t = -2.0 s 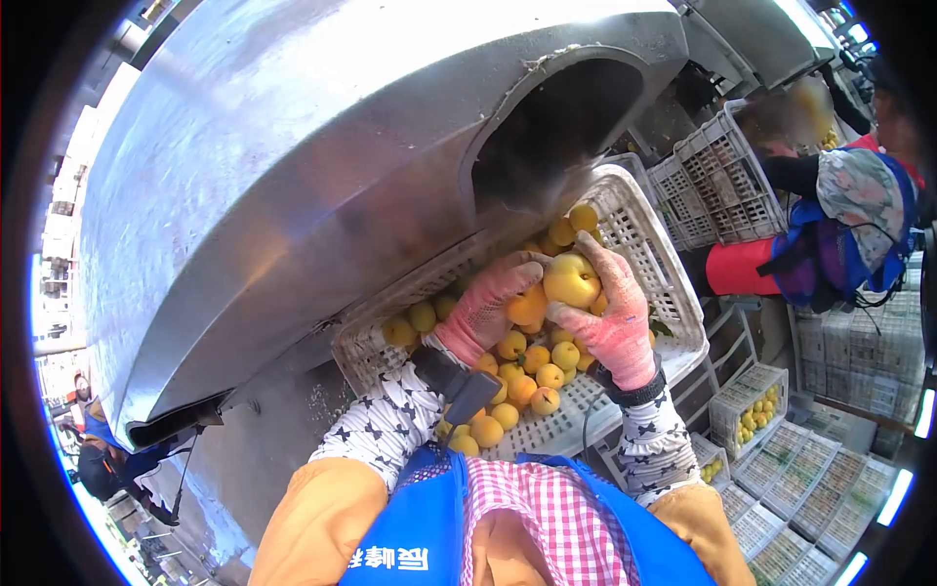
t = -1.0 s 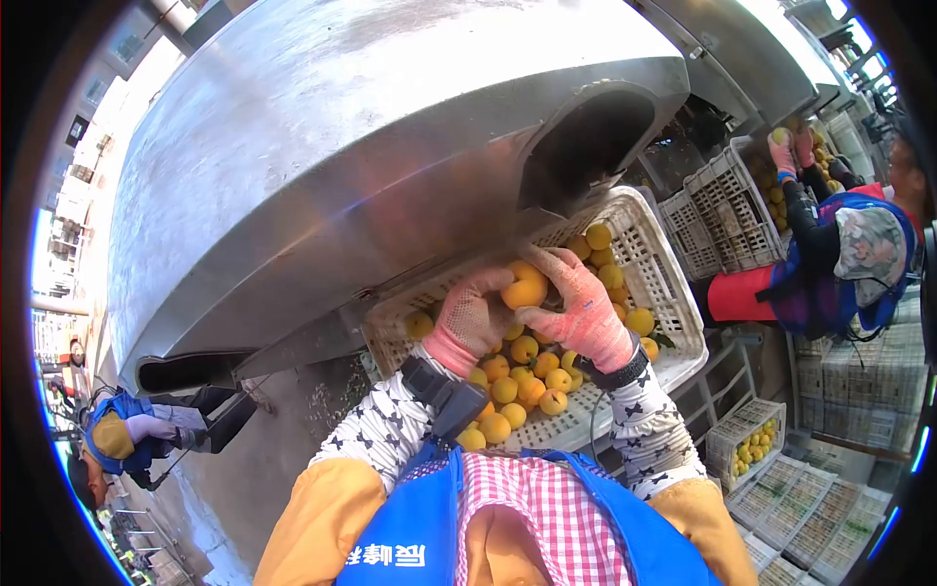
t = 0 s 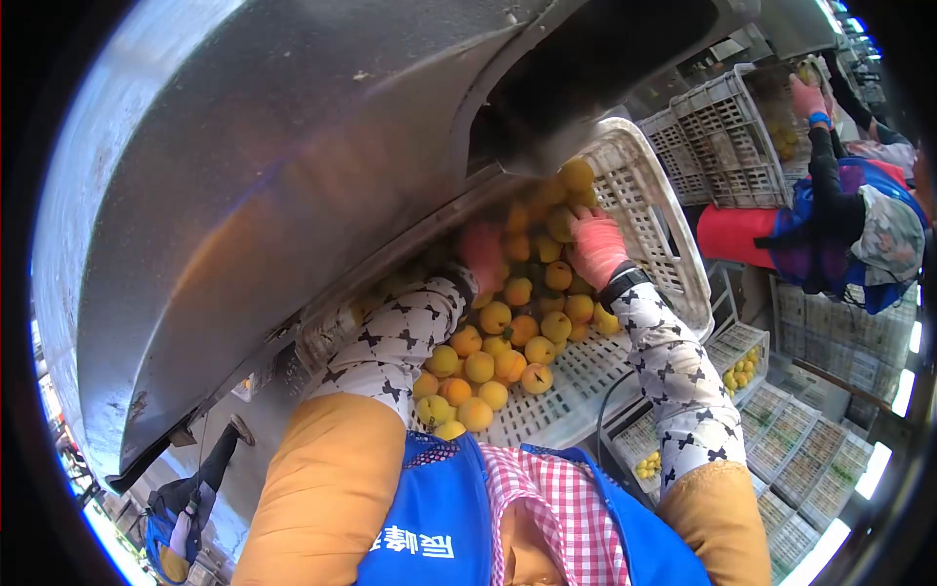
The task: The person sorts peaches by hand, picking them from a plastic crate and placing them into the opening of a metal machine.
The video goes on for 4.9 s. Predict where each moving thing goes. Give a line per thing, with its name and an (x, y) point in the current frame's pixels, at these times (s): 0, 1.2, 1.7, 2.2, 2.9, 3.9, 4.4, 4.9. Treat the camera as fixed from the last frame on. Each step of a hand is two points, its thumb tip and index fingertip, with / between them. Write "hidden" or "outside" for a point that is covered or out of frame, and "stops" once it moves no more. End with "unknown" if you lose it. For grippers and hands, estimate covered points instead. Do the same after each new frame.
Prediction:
yellow peach: (562, 224) (547, 141) hidden hidden hidden hidden hidden hidden
yellow peach: hidden (459, 269) (511, 275) (579, 213) hidden hidden hidden hidden
yellow peach: hidden (481, 340) (495, 324) (511, 305) (481, 266) hidden hidden hidden
left hand: (500, 283)/(495, 246) (453, 293)/(488, 257) (535, 307)/(487, 229) (520, 259)/(551, 225) (471, 266)/(486, 229) (500, 267)/(482, 238) (491, 249)/(481, 234) (485, 252)/(527, 228)
right hand: (573, 247)/(568, 216) (521, 167)/(584, 101) (525, 322)/(539, 214) (569, 252)/(595, 145) (497, 296)/(523, 203) (592, 110)/(611, 66) (542, 225)/(558, 215) (588, 306)/(594, 213)

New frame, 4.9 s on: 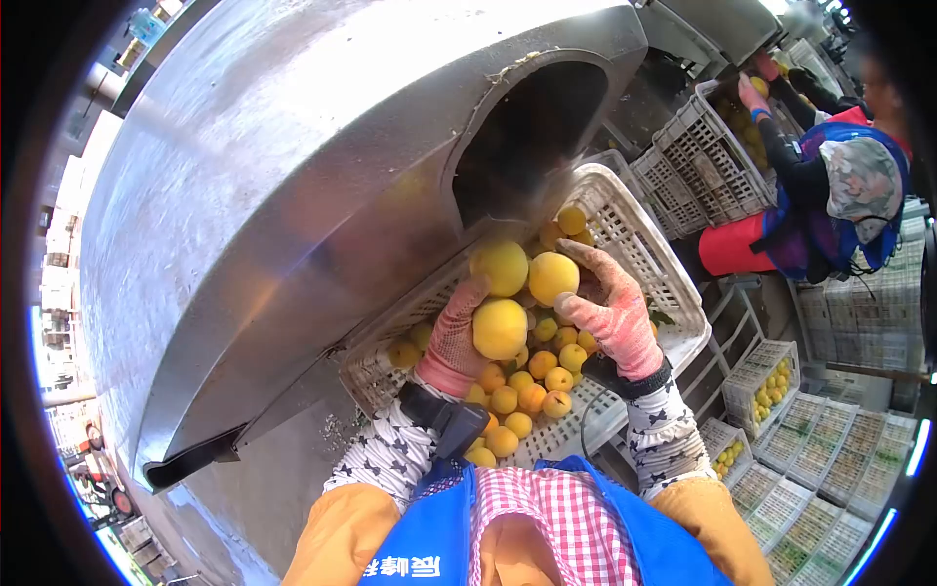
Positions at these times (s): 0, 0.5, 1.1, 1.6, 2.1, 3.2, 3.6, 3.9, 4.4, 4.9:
yellow peach: (553, 278) (515, 177) hidden hidden hidden hidden hidden hidden hidden hidden
yellow-green peach: (499, 267) (474, 280) (505, 273) hidden hidden hidden hidden hidden hidden hidden
yellow peach: (499, 328) (482, 340) (481, 331) (478, 297) (505, 184) hidden hidden hidden hidden hidden
yellow peach: hidden hidden hidden hidden hidden (554, 238) (576, 272) (548, 221) hidden hidden
orange blushed peach: hidden hidden hidden hidden hidden (522, 262) (524, 282) (493, 261) (477, 278) (511, 184)
yellow peach with red blush: hidden hidden hidden hidden hidden hidden (520, 339) (503, 336) (480, 344) (488, 330)
left hand: (479, 271)/(513, 256) (462, 294)/(483, 271) (467, 270)/(498, 252) (455, 282)/(473, 264) (491, 284)/(503, 271) (535, 291)/(508, 281) (494, 271)/(539, 280) (445, 257)/(502, 246) (474, 291)/(475, 258) (486, 302)/(474, 263)
right hand: (560, 303)/(565, 239) (506, 208)/(534, 140) (507, 301)/(499, 226) (488, 177)/(514, 120) (492, 214)/(518, 152) (553, 248)/(553, 234) (572, 295)/(582, 236) (537, 250)/(551, 175) (505, 189)/(523, 131) (492, 195)/(518, 138)

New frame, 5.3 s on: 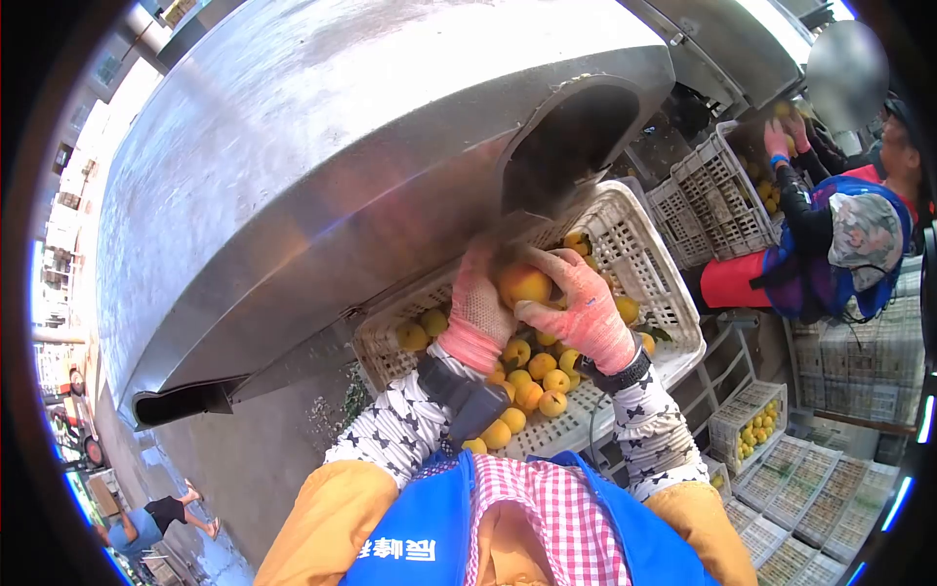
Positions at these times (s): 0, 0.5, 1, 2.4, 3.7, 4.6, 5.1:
yellow peach with red blush: (524, 286) (553, 217) hidden hidden hidden hidden hidden
orange-yellow peach: hidden hidden hidden (482, 326) (519, 280) hidden hidden
yellow peach: hidden hidden hidden (449, 319) (470, 269) (540, 256) (563, 238)
pale yellow-green peach: hidden hidden hidden (463, 367) (494, 346) (520, 328) (533, 307)
left hand: (525, 262)/(519, 233) (529, 221)/(542, 204) (560, 310)/(554, 273) (444, 318)/(475, 316) (431, 263)/(508, 261) (524, 244)/(551, 243) (565, 268)/(540, 208)
right hand: (529, 300)/(538, 242) (538, 242)/(572, 172) (594, 207)/(599, 188) (569, 257)/(580, 241) (527, 301)/(541, 230) (544, 297)/(557, 217) (553, 270)/(575, 204)

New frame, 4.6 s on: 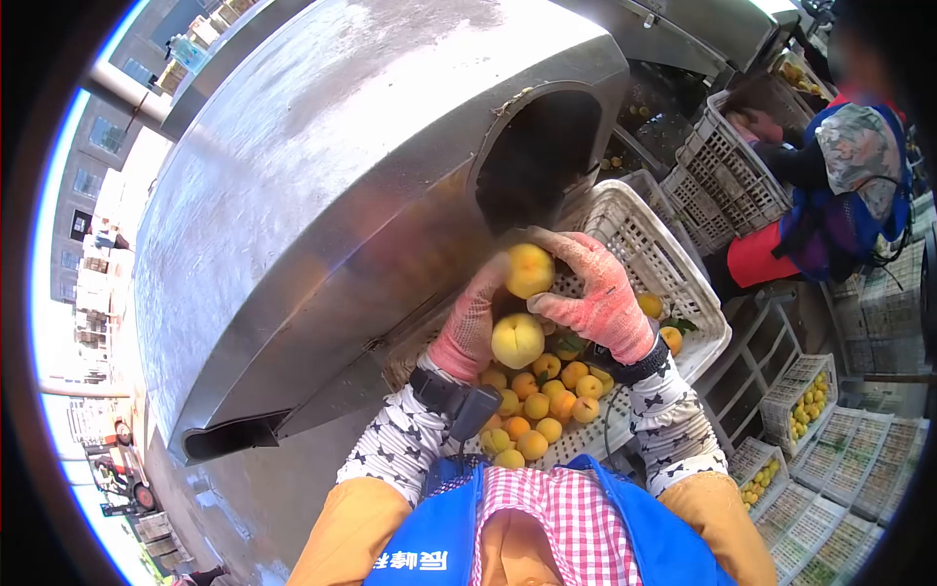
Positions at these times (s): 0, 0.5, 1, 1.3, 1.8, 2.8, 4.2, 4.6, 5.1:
yellow peach: (527, 270) (546, 248) (535, 226) (530, 202) hidden hidden hidden hidden hidden
pale yellow-green peach: (517, 340) (529, 319) (537, 303) (524, 324) (533, 291) hidden hidden hidden hidden
orange-yellow peach: hidden hidden hidden hidden hidden (615, 302) (533, 207) hidden hidden
orange-yellow peach: hidden hidden hidden hidden hidden hidden (496, 303) (508, 276) (558, 262)
yellow peach: hidden hidden hidden hidden hidden hidden (491, 346) (498, 326) (538, 320)
left hand: (506, 261)/(539, 254) (553, 276)/(524, 223) (548, 276)/(527, 232) (536, 298)/(516, 253) (503, 269)/(522, 249) (597, 323)/(586, 289) (483, 311)/(491, 292) (496, 293)/(508, 271) (549, 285)/(541, 238)
right hand: (537, 307)/(537, 229) (538, 281)/(550, 213) (528, 256)/(547, 192) (522, 213)/(528, 175) (530, 316)/(543, 249) (623, 307)/(625, 290) (523, 222)/(545, 169) (537, 271)/(539, 217) (566, 276)/(562, 231)

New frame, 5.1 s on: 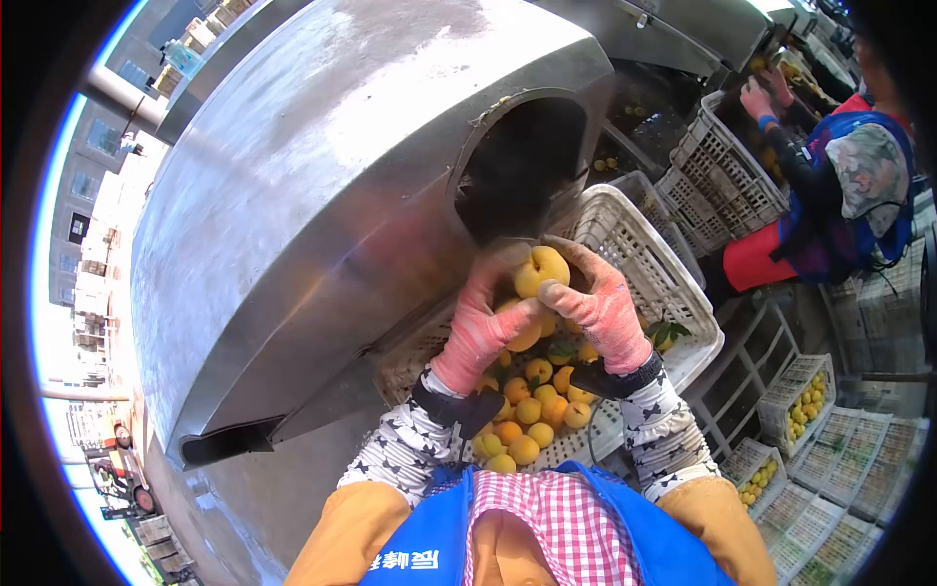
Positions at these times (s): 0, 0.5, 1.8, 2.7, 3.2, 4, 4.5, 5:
orange-yellow peach: (542, 272) (525, 228) hidden hidden hidden hidden hidden hidden
yellow peach: (521, 331) (529, 294) (523, 253) hidden hidden hidden hidden hidden
orange-yellow peach: hidden hidden hidden (570, 297) (517, 216) hidden hidden hidden
large yellow peach: hidden hidden hidden (538, 326) (509, 321) (523, 271) (511, 214) hidden
red-blushed peach with leaf: hidden hidden hidden hidden (507, 364) (506, 334) (511, 323) (507, 301)
left hand: (531, 297)/(525, 248) (523, 257)/(524, 238) (514, 270)/(507, 228) (546, 342)/(537, 310) (501, 314)/(513, 305) (495, 272)/(518, 258) (519, 289)/(521, 262) (496, 282)/(504, 258)
right hand: (548, 288)/(546, 240) (527, 253)/(530, 192) (519, 276)/(534, 215) (569, 308)/(575, 289) (518, 235)/(528, 182) (535, 308)/(547, 227) (517, 231)/(515, 176) (513, 308)/(522, 241)

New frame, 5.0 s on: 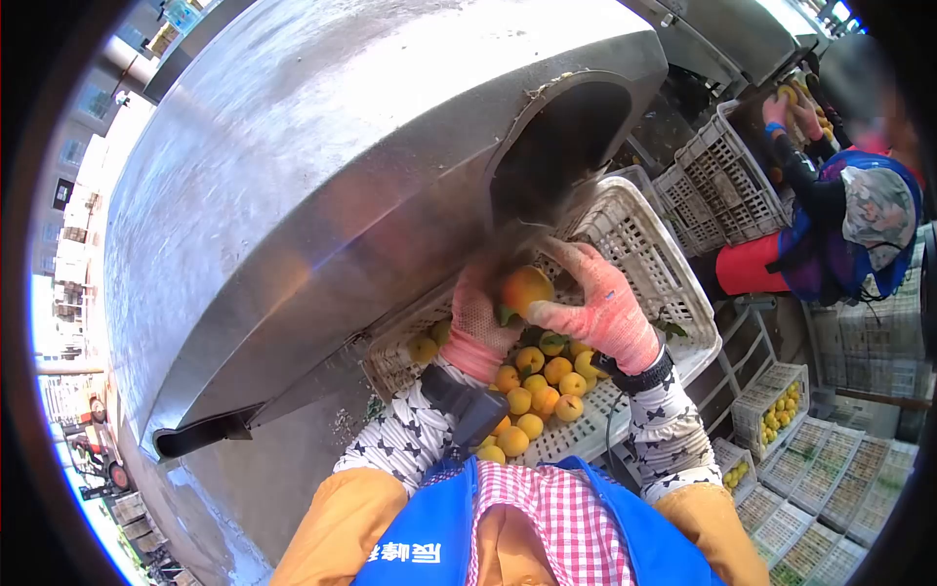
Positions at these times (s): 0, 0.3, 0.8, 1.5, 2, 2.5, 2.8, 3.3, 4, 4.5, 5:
red-blushed peach with leaf: (524, 292) (564, 286) hidden hidden hidden hidden hidden hidden hidden hidden hidden
orange-yellow peach: hidden hidden hidden (601, 239) (528, 151) hidden hidden hidden hidden hidden hidden
yellow peach with orange blush: hidden hidden hidden hidden (543, 331) (509, 322) (529, 280) (504, 278) (557, 258) (522, 142) hidden
large yellow peach: hidden hidden hidden hidden (528, 360) (503, 366) (526, 336) (500, 330) (534, 321) (516, 299) (556, 278)
left hand: (513, 270)/(520, 244) (547, 259)/(566, 251) (543, 313)/(533, 299) (557, 362)/(548, 332) (539, 324)/(543, 334) (482, 310)/(521, 321) (493, 261)/(549, 270) (474, 273)/(505, 269) (533, 274)/(546, 240) (484, 263)/(506, 249) (538, 260)/(557, 244)
right hand: (535, 301)/(547, 230) (564, 316)/(574, 242) (537, 158)/(548, 126) (589, 256)/(602, 210) (532, 168)/(542, 143) (580, 284)/(581, 279) (569, 298)/(588, 234) (509, 181)/(549, 143) (547, 288)/(578, 230) (519, 195)/(542, 141) (552, 307)/(560, 233)

